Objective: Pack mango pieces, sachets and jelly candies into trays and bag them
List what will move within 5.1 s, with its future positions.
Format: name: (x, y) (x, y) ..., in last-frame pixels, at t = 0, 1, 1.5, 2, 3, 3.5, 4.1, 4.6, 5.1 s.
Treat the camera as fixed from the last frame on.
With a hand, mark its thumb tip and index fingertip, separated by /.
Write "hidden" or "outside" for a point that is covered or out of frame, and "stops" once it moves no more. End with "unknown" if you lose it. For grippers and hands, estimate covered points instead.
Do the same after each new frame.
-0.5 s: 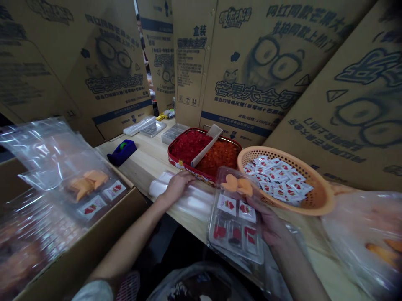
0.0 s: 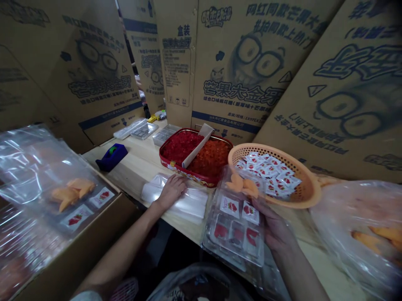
clear plastic tray filled with mango pieces, sachets and jelly candies: (237, 217) (244, 188) (222, 205) (252, 165) (233, 160) (217, 182) (207, 205) (198, 242) (189, 234)
clear plastic bag: (178, 197) (200, 203) (195, 204) (188, 216) (189, 219) (194, 230) (200, 225) (196, 239) (188, 225)
left hand: (187, 188)/(188, 189) (197, 202)/(192, 205) (188, 193)/(188, 199) (191, 209)/(186, 209) (184, 202)/(182, 206) (194, 197)/(193, 198) (193, 190)/(194, 187) (190, 190)/(190, 184) (173, 205)/(170, 188)
right hand: (249, 200)/(249, 194) (258, 176)/(255, 168) (234, 192)/(235, 186) (272, 163)/(273, 159) (250, 162)/(252, 156) (233, 173)/(231, 166) (230, 175)/(231, 159) (215, 199)/(215, 202) (256, 179)/(265, 172)

